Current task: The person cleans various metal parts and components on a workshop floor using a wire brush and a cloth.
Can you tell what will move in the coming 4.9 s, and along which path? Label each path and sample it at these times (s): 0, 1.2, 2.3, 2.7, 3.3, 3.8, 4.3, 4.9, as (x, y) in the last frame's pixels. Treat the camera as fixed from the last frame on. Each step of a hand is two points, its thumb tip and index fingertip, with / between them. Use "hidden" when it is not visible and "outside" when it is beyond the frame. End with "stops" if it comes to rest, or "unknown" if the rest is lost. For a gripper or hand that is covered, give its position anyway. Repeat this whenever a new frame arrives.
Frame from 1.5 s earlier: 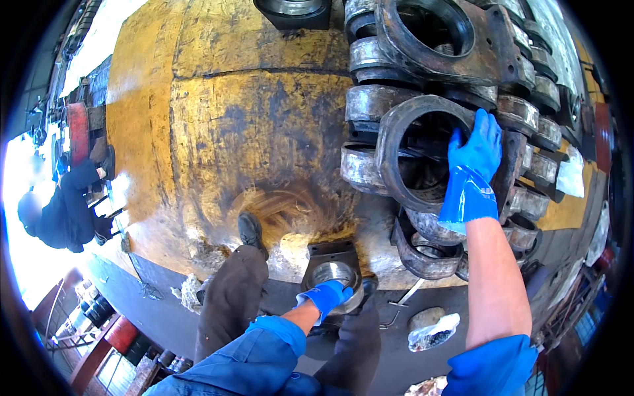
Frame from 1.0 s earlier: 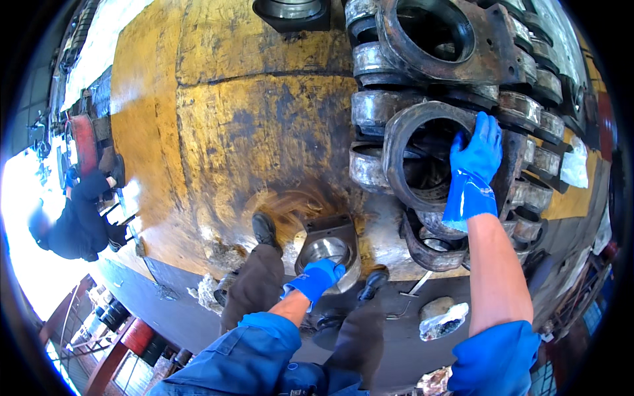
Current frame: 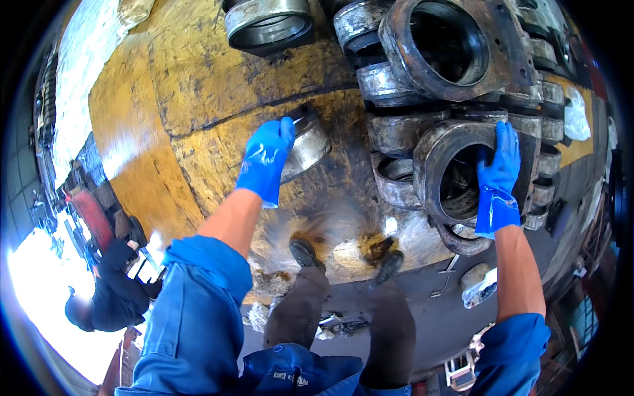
shiny steel bearing housing: (300, 144) (300, 148) (287, 82) (291, 77) (281, 69) stops
left hand: (288, 121)/(281, 133) (289, 137)/(285, 149) (297, 43)/(280, 59) (272, 38)/(276, 44) (273, 67)/(273, 40) (424, 140)/(403, 137) (416, 130)/(394, 126) (406, 138)/(402, 134)
right hand: (486, 153)/(501, 122) (473, 56)/(489, 33) (472, 64)/(486, 38) (473, 66)/(488, 40) (467, 51)/(481, 28) (514, 133)/(531, 118) (504, 164)/(510, 163) (502, 161)/(507, 163)

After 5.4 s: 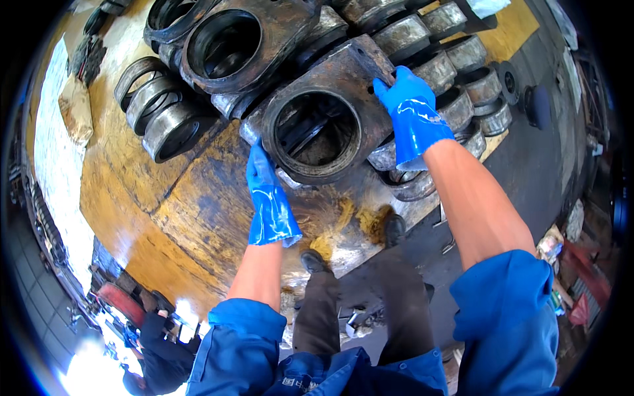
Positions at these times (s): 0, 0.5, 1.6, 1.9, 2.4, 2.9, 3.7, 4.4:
rusty steel bearing housing: (289, 178) (300, 182) (320, 197) (319, 215) (330, 246) (332, 249) (335, 261) (339, 262)
large dark bearing housing: (327, 117) (328, 118) (324, 116) (322, 119) (325, 136) (329, 112) (366, 204) (366, 204)
left hand: (262, 148)/(267, 138) (281, 166)/(285, 163) (302, 189)/(306, 194) (304, 230)/(307, 227) (321, 273)/(324, 265) (321, 268)/(328, 257) (323, 267)/(327, 250) (313, 267)/(317, 246)
right hand: (375, 82)/(394, 78) (372, 78)/(394, 73) (370, 74)/(389, 62) (370, 73)/(390, 62) (363, 76)/(384, 59) (381, 70)/(391, 42) (359, 265)/(350, 251) (349, 260)/(346, 249)

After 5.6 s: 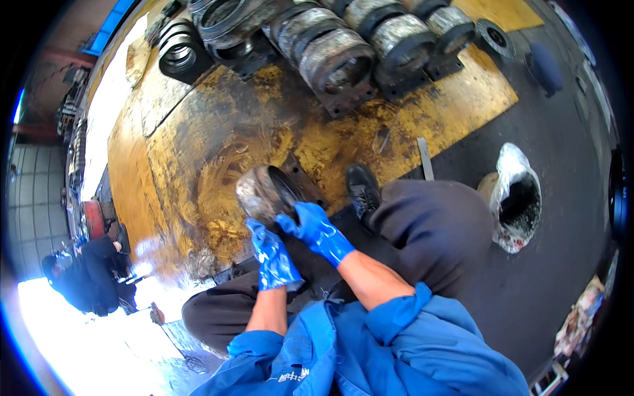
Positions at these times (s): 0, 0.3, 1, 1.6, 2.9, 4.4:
rusty steel bearing housing: (271, 195) (279, 199) (241, 153) (247, 146) (260, 162) (260, 162)
left hand: (249, 219)/(262, 203) (263, 227)/(271, 218) (222, 140)/(238, 137) (236, 136)/(245, 141) (287, 215)/(294, 225) (280, 209)/(286, 204)
right hand: (279, 219)/(293, 212) (285, 227)/(304, 218) (263, 174)/(272, 160) (292, 171)/(290, 163) (423, 227)/(423, 243) (469, 238)/(466, 244)

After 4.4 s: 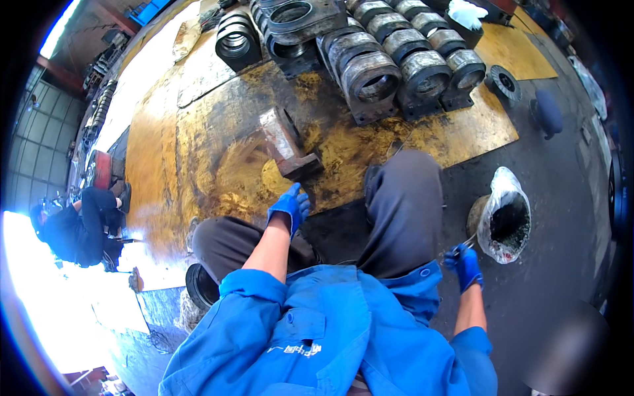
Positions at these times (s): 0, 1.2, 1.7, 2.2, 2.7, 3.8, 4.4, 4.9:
bent metal hook tool: (466, 244) (351, 162) (342, 160) (334, 158) (338, 168) (331, 168) (346, 162) (335, 168)
left hand: (294, 186)/(299, 186) (274, 156)/(276, 161) (269, 162)/(271, 168) (270, 162)/(273, 167) (276, 161)/(280, 166) (277, 160)/(284, 168) (277, 153)/(282, 157) (277, 153)/(282, 157)
right hand: (458, 244)/(455, 249) (369, 178)/(373, 176) (360, 176)/(365, 169) (341, 162)/(342, 168) (339, 176)/(341, 180) (336, 169)/(337, 174) (352, 156)/(351, 168) (340, 160)/(341, 172)

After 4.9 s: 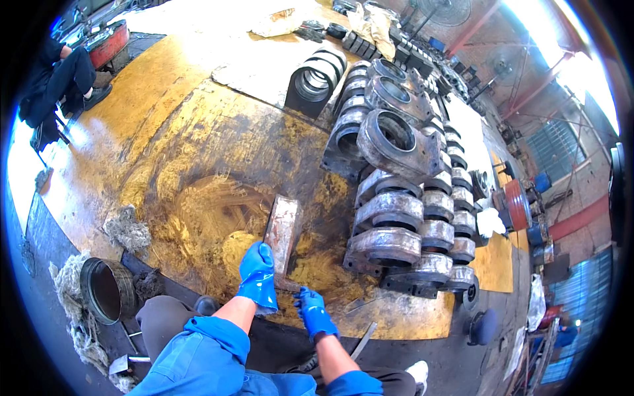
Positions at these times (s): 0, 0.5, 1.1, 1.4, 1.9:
bent metal hook tool: (299, 289) (301, 288) (316, 290) stops
right hand: (309, 287)/(300, 296) (308, 287)/(301, 298) (321, 290)/(313, 302) (326, 290)/(318, 299) (320, 287)/(313, 297)

